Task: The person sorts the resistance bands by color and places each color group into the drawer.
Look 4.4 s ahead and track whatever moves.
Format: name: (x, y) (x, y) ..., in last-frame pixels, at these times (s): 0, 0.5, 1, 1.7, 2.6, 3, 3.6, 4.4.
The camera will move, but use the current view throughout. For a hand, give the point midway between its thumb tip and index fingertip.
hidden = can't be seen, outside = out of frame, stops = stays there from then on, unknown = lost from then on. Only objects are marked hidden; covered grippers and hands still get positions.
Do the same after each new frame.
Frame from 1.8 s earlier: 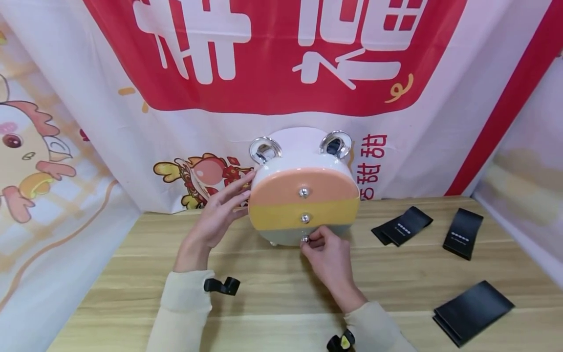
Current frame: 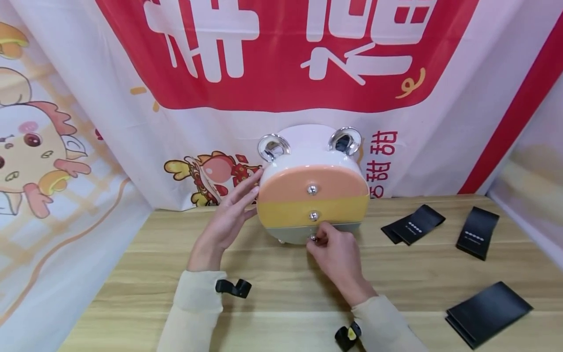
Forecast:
gray-green drawer with silver knob: (310, 234) (312, 237) (311, 237) (312, 241) (314, 251) stops
right hand: (308, 242) (308, 246) (309, 246) (309, 251) (310, 274) (310, 276) (316, 275) (440, 239)

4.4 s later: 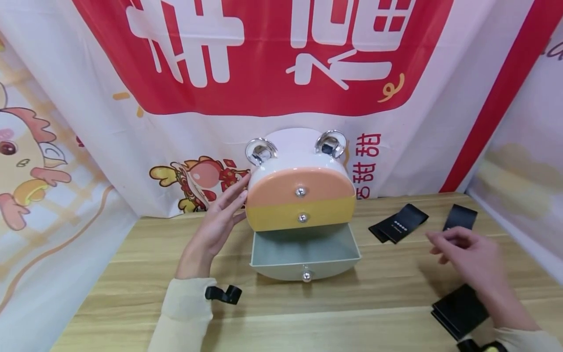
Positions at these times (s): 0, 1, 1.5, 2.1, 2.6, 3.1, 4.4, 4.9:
wide black resistance band: (460, 312) hidden hidden (458, 273) (403, 225) (322, 223) (300, 248) (305, 248)

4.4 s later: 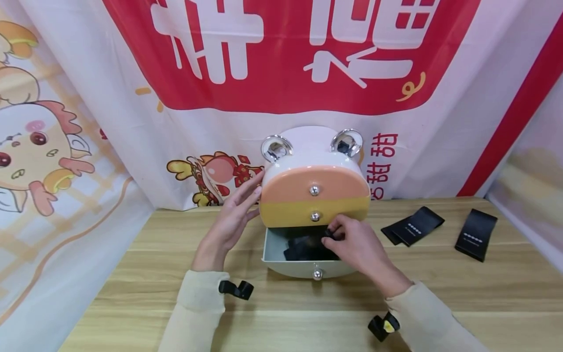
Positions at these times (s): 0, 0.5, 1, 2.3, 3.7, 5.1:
wide black resistance band: (312, 246) (317, 246) (326, 247) (350, 240) stops
black resistance band with white print: (413, 227) (413, 227) (413, 227) (407, 227) (409, 217) (294, 224)
right hand: (322, 236) (328, 233) (337, 232) (406, 214) (425, 207) (296, 215)

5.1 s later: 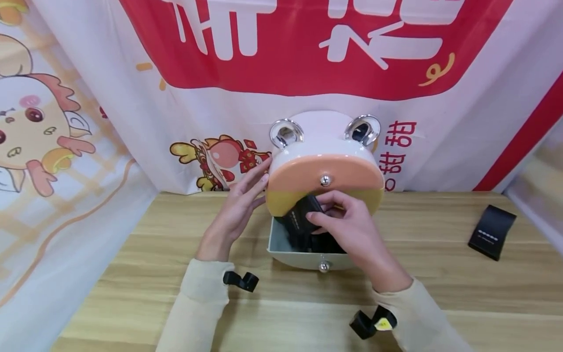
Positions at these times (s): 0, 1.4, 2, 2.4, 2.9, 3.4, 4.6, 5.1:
black resistance band with white print: (304, 218) (322, 240) stops
black resistance band with white print: (492, 232) (492, 232) (492, 232) (492, 232) (498, 230) (494, 230) (408, 202) (296, 224)
right hand: (305, 207) (342, 228) (383, 210) (469, 203) (510, 213) (501, 218) (406, 186) (308, 209)

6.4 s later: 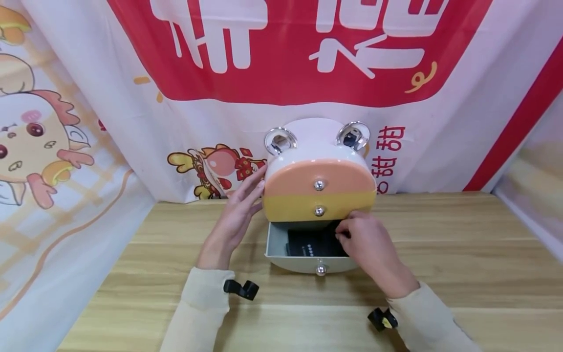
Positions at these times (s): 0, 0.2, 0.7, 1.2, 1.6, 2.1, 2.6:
gray-green drawer with silver knob: (319, 248) (319, 248) (319, 248) (319, 248) (320, 248) (321, 242) (318, 235)
right hand: (332, 233) (330, 233) (334, 237) (324, 264) (315, 275) (316, 264) (314, 247)

